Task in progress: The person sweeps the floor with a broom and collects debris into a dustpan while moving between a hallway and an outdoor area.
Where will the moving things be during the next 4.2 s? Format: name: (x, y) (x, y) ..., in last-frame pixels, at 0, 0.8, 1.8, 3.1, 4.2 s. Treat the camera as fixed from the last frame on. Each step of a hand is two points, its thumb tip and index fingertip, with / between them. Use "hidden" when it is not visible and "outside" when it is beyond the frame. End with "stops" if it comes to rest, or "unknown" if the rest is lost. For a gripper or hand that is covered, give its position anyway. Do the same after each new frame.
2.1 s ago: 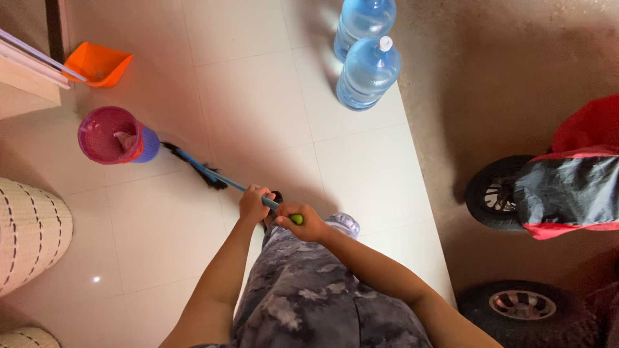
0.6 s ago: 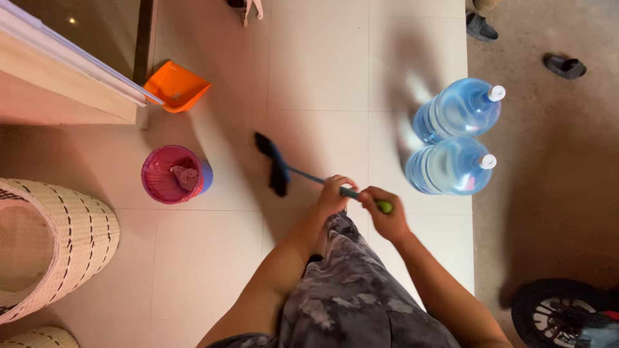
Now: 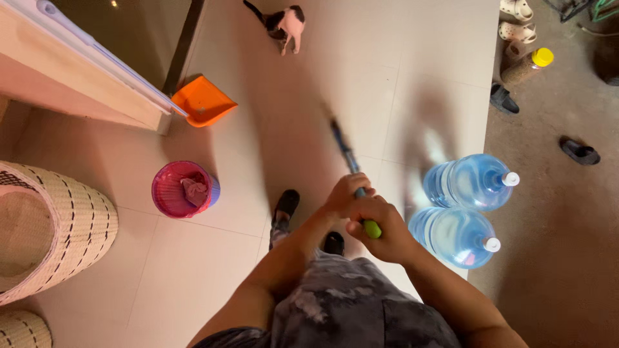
blue broom with green tip: (352, 163) (342, 113) (176, 16) outside (254, 33)
orange long-handled dustpan: (203, 102) (203, 102) (203, 102) (194, 140) (191, 136)
left hand: (374, 193)/(365, 192) (362, 144)/(361, 141) (194, 62)/(178, 56) (106, 69)/(98, 72) (298, 59)/(298, 58)
right hand: (347, 225)/(359, 225) (340, 120)/(342, 133) outside outside (274, 9)/(275, 20)

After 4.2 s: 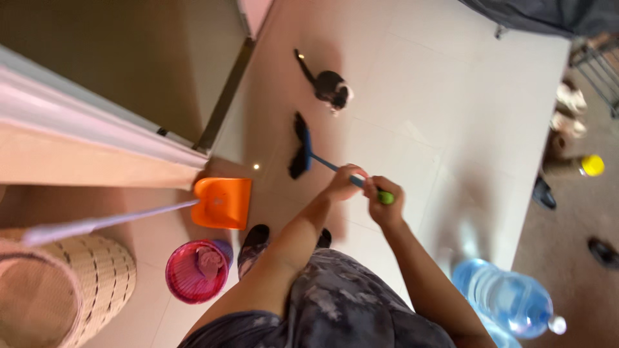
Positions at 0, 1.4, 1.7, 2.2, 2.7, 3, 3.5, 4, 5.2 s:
blue broom with green tip: (329, 165) (503, 190) (558, 180) (495, 136) (607, 115) (473, 12) (398, 20) (569, 27) outside
left hand: (365, 183)/(364, 180) (487, 215)/(484, 212) (532, 212)/(528, 206) (491, 174)/(492, 173) (557, 150)/(565, 146) (476, 47)/(472, 46) (419, 53)/(417, 55) (542, 64)/(543, 61) outside
right hand: (368, 178)/(365, 185) (486, 195)/(485, 199) (559, 192)/(564, 204) (557, 171)/(545, 180) (559, 110)/(564, 112) (526, 6)/(521, 20) (436, 48)/(430, 50) (540, 7)/(544, 10) outside

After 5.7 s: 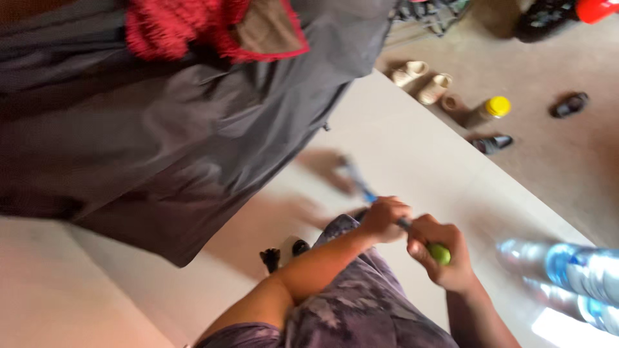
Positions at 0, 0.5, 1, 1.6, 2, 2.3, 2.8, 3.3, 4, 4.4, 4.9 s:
blue broom with green tip: (369, 196) (425, 162) (475, 104) (432, 77) (512, 135) (487, 256) (467, 156) (486, 331) (564, 299) (604, 207) outside
left hand: (409, 222)/(402, 219) (447, 174)/(444, 176) (467, 137)/(460, 135) (418, 112)/(417, 112) (517, 200)/(503, 191) (440, 286)/(442, 290) (434, 191)/(434, 184) outside (503, 317)/(501, 312) (548, 239)/(549, 227) outside/(571, 340)
right hand: (404, 239)/(410, 245) (456, 161)/(457, 171) (465, 135)/(482, 144) (408, 115)/(419, 119) (598, 187)/(570, 192) (497, 239)/(486, 241) (460, 202)/(449, 199) outside (604, 344)/(577, 339) (604, 268)/(590, 259) outside

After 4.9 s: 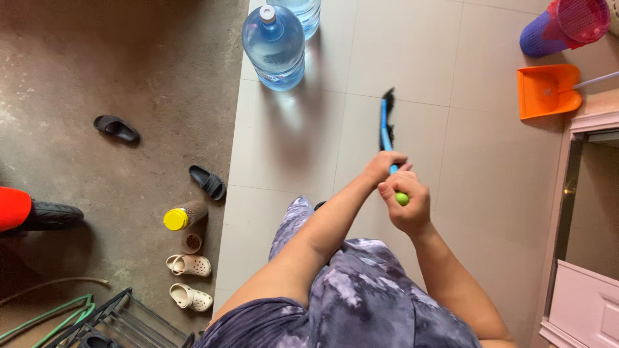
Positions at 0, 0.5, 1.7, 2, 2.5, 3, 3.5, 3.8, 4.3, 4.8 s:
blue broom with green tip: (388, 146) (264, 140) (469, 47) outside outside outside outside outside outside outside
left hand: (412, 164)/(400, 167) (304, 154)/(296, 155) (495, 82)/(486, 81) (576, 42)/(556, 44) outside outside outside outside outside outside
right hand: (381, 182)/(388, 194) (330, 155)/(324, 162) (594, 59)/(589, 76) outside/(618, 0) outside outside outside outside outside outside

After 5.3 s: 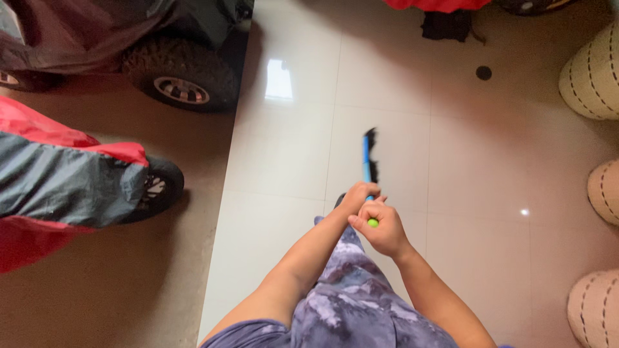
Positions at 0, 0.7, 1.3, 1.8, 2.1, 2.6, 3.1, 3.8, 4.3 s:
blue broom with green tip: (368, 177) (391, 78) (322, 1) outside outside outside outside (282, 61) (445, 180)
left hand: (383, 200)/(370, 200) (437, 107)/(422, 105) (354, 29)/(344, 36) outside outside outside outside (298, 51)/(303, 64) (394, 176)/(405, 178)
right hand: (352, 219)/(365, 228) (490, 55)/(484, 76) outside/(362, 6) outside outside outside outside (349, 48)/(340, 41) (420, 148)/(417, 145)

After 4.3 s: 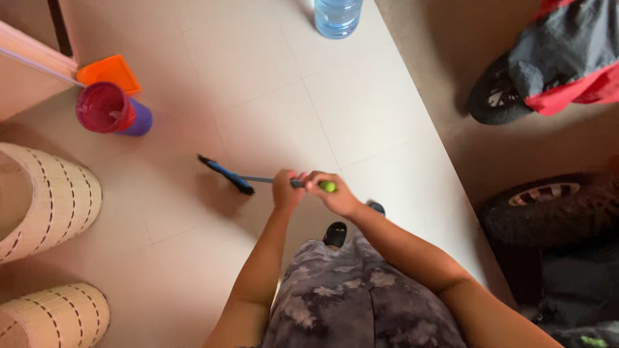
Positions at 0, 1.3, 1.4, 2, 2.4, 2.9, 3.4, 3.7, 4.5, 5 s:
blue broom with green tip: (265, 181) (284, 36) (282, 39) outside outside outside outside outside outside outside
left hand: (307, 174)/(295, 179) (328, 44)/(321, 52) (325, 50)/(322, 52) outside (256, 5)/(255, 11) outside outside outside outside outside
right hand: (307, 186)/(309, 190) (335, 8)/(337, 17) (329, 3)/(333, 15) outside outside outside outside outside outside outside

